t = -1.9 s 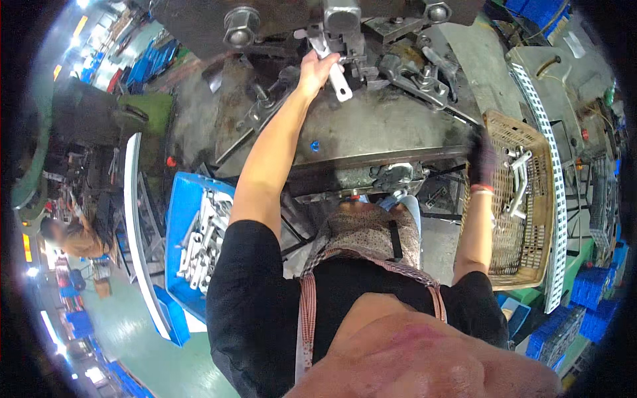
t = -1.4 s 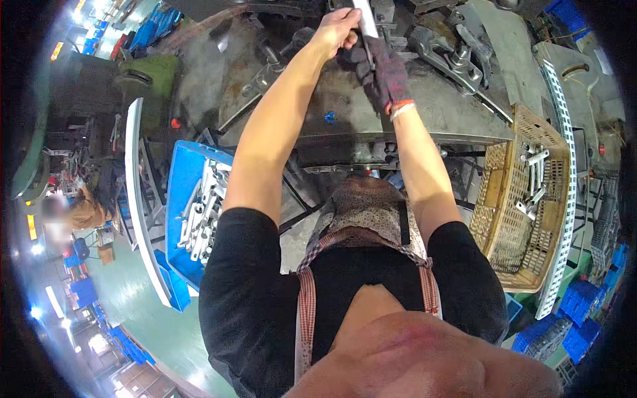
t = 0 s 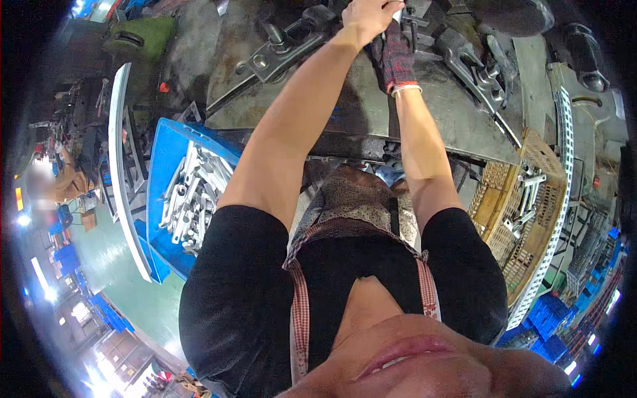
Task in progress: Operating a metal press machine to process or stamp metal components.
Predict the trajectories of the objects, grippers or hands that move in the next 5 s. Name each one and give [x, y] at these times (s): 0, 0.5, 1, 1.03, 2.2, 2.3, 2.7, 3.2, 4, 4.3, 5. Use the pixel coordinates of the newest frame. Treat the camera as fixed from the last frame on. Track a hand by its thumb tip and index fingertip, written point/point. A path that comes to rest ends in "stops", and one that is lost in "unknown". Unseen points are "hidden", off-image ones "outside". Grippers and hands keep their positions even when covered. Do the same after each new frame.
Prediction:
silver metal wrench: [396, 12] outside [399, 14] [399, 14] [395, 27] [399, 19] [478, 21] hidden hidden hidden hidden
silver metal wrench: hidden hidden hidden hidden [275, 92] [312, 67] [391, 20] [394, 19] [398, 10] [394, 21] [394, 21]
left hand: [399, 4]/[385, 11] [402, 5]/[386, 7] [302, 86]/[289, 67] [280, 101]/[267, 85] [270, 70]/[277, 64] [303, 40]/[309, 37] outside/[385, 9] outside/[385, 5] [398, 2]/[387, 4] [245, 93]/[242, 86] [184, 170]/[189, 174]
right hand: [371, 33]/[381, 21] [389, 32]/[385, 20] [384, 57]/[376, 56] [383, 62]/[376, 60] [392, 36]/[381, 35] [397, 36]/[389, 38] [487, 30]/[477, 29] [422, 72]/[410, 71] [388, 32]/[385, 21] [380, 56]/[378, 58] [384, 57]/[381, 54]

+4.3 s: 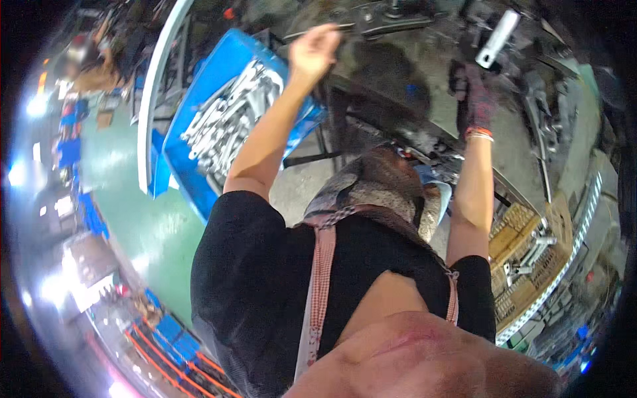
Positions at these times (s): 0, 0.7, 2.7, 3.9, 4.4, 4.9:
silver metal wrench: hidden [222, 84] [497, 29] [487, 48] [518, 31] hidden
silver metal wrench: hidden hidden hidden hidden [352, 30] [490, 28]
left hand: [333, 37]/[331, 30] [230, 90]/[232, 96] [497, 26]/[483, 23] [280, 97]/[281, 103] [360, 28]/[371, 33] [505, 18]/[492, 28]
right hand: [470, 63]/[466, 64] [470, 65]/[468, 62] [481, 43]/[483, 39] [476, 63]/[468, 58] [521, 37]/[513, 34] [565, 204]/[561, 188]

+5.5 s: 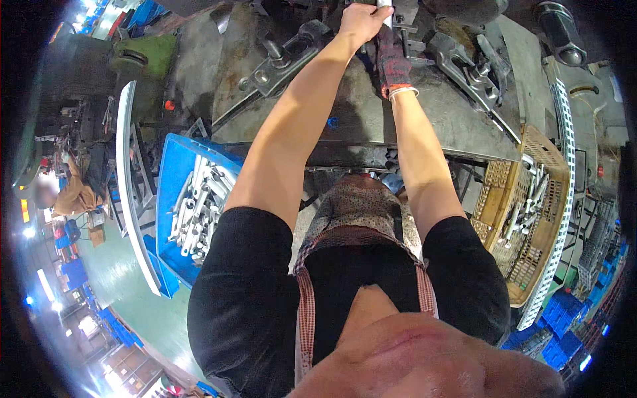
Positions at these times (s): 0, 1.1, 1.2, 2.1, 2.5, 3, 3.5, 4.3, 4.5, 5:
silver metal wrench: [385, 12] [390, 7] [392, 13] [389, 31] [385, 33] [486, 25] hidden hidden hidden hidden
silver metal wrench: hidden hidden hidden [208, 185] [252, 113] [381, 23] [383, 21] [385, 14] stops
left hand: [393, 11]/[380, 17] [397, 21]/[388, 20] [386, 29]/[371, 16] [208, 175]/[205, 176] [236, 96]/[255, 102] outside/[382, 14] outside/[380, 15] [382, 9]/[367, 18] [385, 8]/[371, 20] [385, 7]/[374, 15]
right hand: [374, 42]/[378, 32] [378, 42]/[379, 42] [376, 48]/[374, 49] [382, 70]/[381, 67] [383, 44]/[377, 45] [501, 45]/[491, 45] [473, 108]/[459, 103] [371, 45]/[372, 25] stops

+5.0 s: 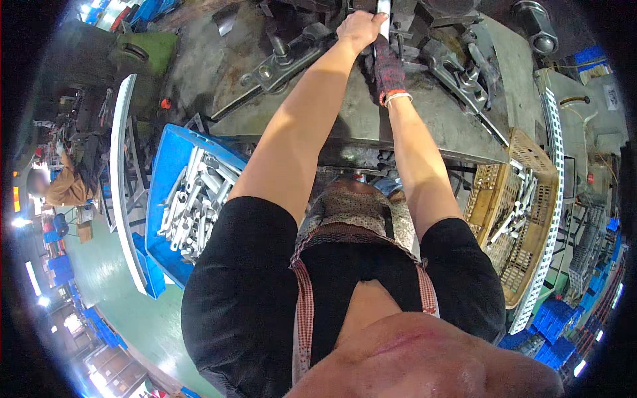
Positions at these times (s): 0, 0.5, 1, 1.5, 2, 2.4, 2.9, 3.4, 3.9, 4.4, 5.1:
silver metal wrench: [383, 18] [386, 29] [386, 29] [382, 41] [457, 24] hidden hidden hidden hidden hidden hidden
silver metal wrench: hidden hidden hidden [206, 135] [374, 37] [381, 28] [382, 19] [383, 31] [387, 25] [384, 31] [381, 43]
left hand: [384, 15]/[372, 23] [242, 109]/[230, 98] [231, 162]/[228, 174] [191, 119]/[207, 113] [378, 16]/[374, 17] [380, 8]/[376, 22] [366, 9]/[365, 23] [382, 18]/[365, 30] [385, 26]/[371, 20] [217, 156]/[221, 170] [176, 132]/[191, 125]
right hand: [371, 51]/[373, 35] [380, 80]/[377, 77] [382, 81]/[377, 79] [380, 53]/[372, 53] [459, 35]/[451, 37] [506, 127]/[495, 123] [366, 38]/[368, 25] [362, 47]/[368, 31] [372, 54]/[368, 60] [374, 67]/[368, 69] [378, 50]/[368, 51]

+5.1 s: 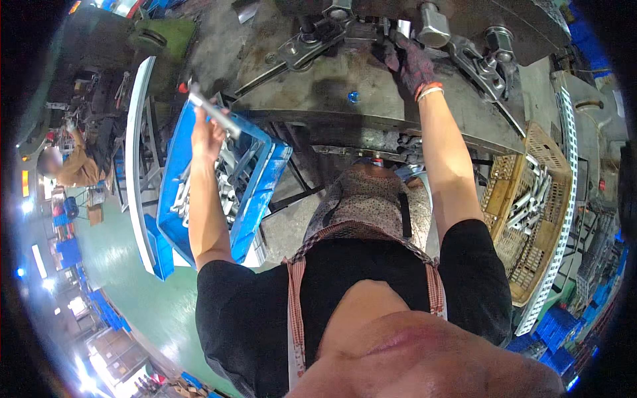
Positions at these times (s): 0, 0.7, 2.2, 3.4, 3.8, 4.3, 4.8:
silver metal wrench: [213, 111] [404, 18] [408, 17] [465, 19] hidden hidden hidden
left hand: [197, 106]/[213, 100] outside/[401, 13] [250, 85]/[251, 84] outside/[398, 9] outside/[399, 7] outside/[391, 12] outside/[390, 8]
right hand: [400, 36]/[391, 37] [544, 105]/[533, 101] [390, 44]/[387, 52] [477, 32]/[464, 30] [521, 116]/[523, 108] [391, 21]/[387, 15] [400, 27]/[399, 15]

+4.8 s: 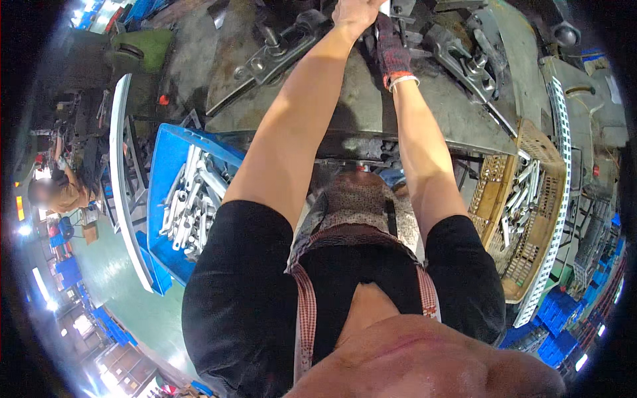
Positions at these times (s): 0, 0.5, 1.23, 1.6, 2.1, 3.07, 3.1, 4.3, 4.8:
silver metal wrench: [384, 7] [383, 6] [351, 6] [351, 6] outside hidden hidden hidden hidden
silver metal wrench: hidden hidden hidden hidden hidden [395, 31] [399, 38] [380, 23] [384, 10]
left hand: outside/[367, 6] [384, 2]/[367, 12] [192, 168]/[187, 173] [218, 161]/[212, 164] [212, 170]/[207, 172] [349, 14]/[368, 19] [350, 21]/[371, 26] outside/[373, 4] outside/[367, 2]
right hand: [378, 26]/[376, 12] [377, 35]/[376, 18] [355, 50]/[352, 45] [354, 55]/[356, 58] [340, 25]/[344, 22] [477, 126]/[481, 114] [462, 112]/[462, 100] [379, 33]/[368, 33] [373, 28]/[371, 10]

